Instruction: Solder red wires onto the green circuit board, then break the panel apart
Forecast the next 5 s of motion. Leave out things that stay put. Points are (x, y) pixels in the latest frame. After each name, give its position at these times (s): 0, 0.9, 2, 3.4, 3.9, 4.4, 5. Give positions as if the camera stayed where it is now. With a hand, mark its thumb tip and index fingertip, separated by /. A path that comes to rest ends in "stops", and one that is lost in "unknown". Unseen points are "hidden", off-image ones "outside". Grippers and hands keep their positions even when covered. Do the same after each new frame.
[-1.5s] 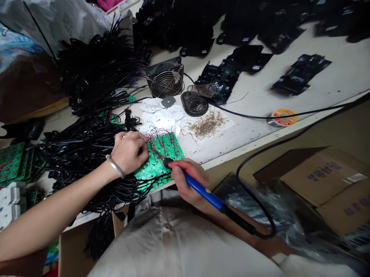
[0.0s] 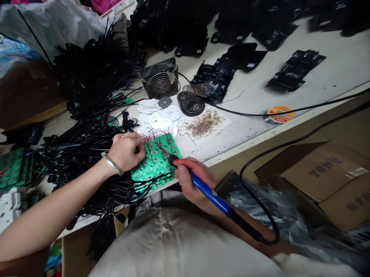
blue soldering iron: (200, 185) (203, 186) (208, 189) (206, 186) (219, 192) (252, 192) (245, 187)
black cable with wire leads: hidden hidden hidden (27, 156) (67, 173) (111, 193) (88, 184)
left hand: (142, 151)/(141, 155) (142, 151)/(141, 155) (122, 153)/(126, 146) (21, 145)/(25, 142) (77, 175)/(92, 172) (150, 189)/(160, 185) (112, 174)/(114, 169)
right hand: (179, 166)/(174, 165) (182, 167)/(177, 166) (184, 168)/(180, 165) (189, 168)/(185, 163) (201, 168)/(196, 162) (240, 165)/(233, 159) (229, 164)/(226, 158)

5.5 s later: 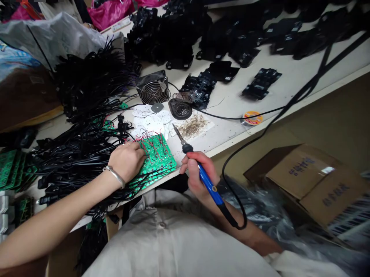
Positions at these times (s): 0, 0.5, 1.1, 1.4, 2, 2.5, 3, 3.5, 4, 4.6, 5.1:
blue soldering iron: (204, 177) (168, 172) (186, 176) (196, 191) (190, 191) (187, 191) (187, 191) (195, 190) (193, 187) (188, 185) (187, 184)
black cable with wire leads: (95, 178) (93, 181) (88, 182) (91, 178) (94, 176) (94, 177) (96, 176) (96, 176) (97, 175) (99, 174) (100, 171)
left hand: (147, 155)/(142, 157) (146, 161)/(150, 163) (137, 157)/(137, 163) (141, 158)/(141, 163) stops
right hand: (190, 161)/(187, 156) (153, 161)/(151, 159) (171, 164)/(166, 157) (177, 175)/(171, 172) (172, 175)/(167, 176) (169, 175)/(166, 174) (170, 176)/(166, 175) (176, 174)/(172, 171) (175, 173)/(171, 171) (170, 171)/(167, 170) (170, 169)/(167, 169)

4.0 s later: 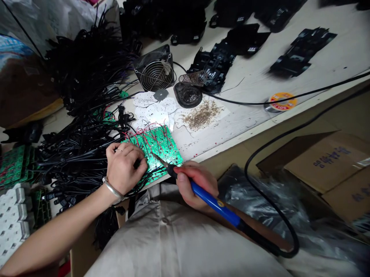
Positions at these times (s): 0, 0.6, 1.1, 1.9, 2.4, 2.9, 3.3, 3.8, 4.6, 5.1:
blue soldering iron: (200, 192) (195, 189) (193, 188) (208, 182) (205, 158) (205, 160) (204, 160) (203, 159) (199, 159) (200, 162)
black cable with wire leads: (94, 175) (96, 174) (98, 170) (98, 169) (96, 169) (97, 169) (96, 169) hidden hidden hidden
left hand: (144, 157)/(143, 163) (142, 156)/(142, 162) (143, 155)/(142, 161) (143, 156)/(141, 160) (143, 156)/(140, 161) (143, 156)/(141, 160) (143, 156)/(141, 160) (140, 156)/(140, 154) (132, 97)/(129, 93) (107, 65)/(111, 68)
right hand: (179, 174)/(174, 172) (173, 171)/(169, 170) (173, 169)/(169, 170) (185, 164)/(181, 160) (194, 144)/(195, 137) (192, 147)/(195, 139) (192, 146)/(192, 140) (191, 147)/(193, 139) (189, 148)/(189, 142) (190, 148)/(191, 142)

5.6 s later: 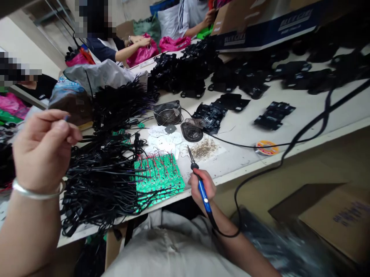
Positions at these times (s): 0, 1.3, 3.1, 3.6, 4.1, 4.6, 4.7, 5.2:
blue soldering iron: (202, 189) (188, 205) hidden (166, 185) (190, 202) (212, 216) (211, 216) (203, 212)
black cable with wire leads: (72, 154) (108, 190) (106, 196) (98, 193) (100, 185) (113, 181) stops
left hand: (73, 129)/(69, 118) (154, 172)/(153, 176) (157, 182)/(161, 183) (149, 173)/(152, 178) (151, 167)/(152, 171) (159, 172)/(157, 176) stops
right hand: (192, 176)/(192, 170) (177, 191)/(176, 183) unknown

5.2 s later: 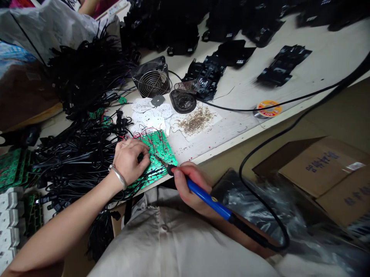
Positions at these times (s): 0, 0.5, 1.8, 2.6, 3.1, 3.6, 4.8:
blue soldering iron: (198, 192) (195, 191) (203, 193) (201, 194) (201, 195) (198, 200) (203, 198)
right hand: (176, 171)/(173, 174) (174, 171)/(172, 174) (181, 172)/(179, 174) (181, 173)/(177, 175) (180, 175)/(177, 176) (177, 178)/(174, 180) (182, 175)/(179, 176)

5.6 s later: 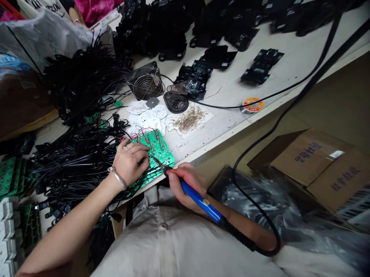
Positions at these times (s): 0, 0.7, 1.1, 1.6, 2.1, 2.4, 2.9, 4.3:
blue soldering iron: (192, 193) (206, 180) (195, 154) (195, 156) (195, 156) (195, 155) (194, 158) (186, 162)
black cable with wire leads: hidden hidden hidden hidden hidden hidden (85, 124) (62, 174)
left hand: (148, 156)/(149, 160) (147, 156)/(149, 159) (147, 157)/(148, 159) (148, 157)/(148, 159) (148, 157)/(149, 160) (149, 158)/(150, 160) (101, 115)/(104, 118) (101, 133)/(107, 136)
right hand: (172, 173)/(169, 175) (187, 159)/(186, 155) (186, 143)/(187, 137) (187, 145)/(187, 139) (187, 145)/(187, 140) (187, 147)/(187, 141) (185, 147)/(185, 141) (172, 151)/(165, 146)

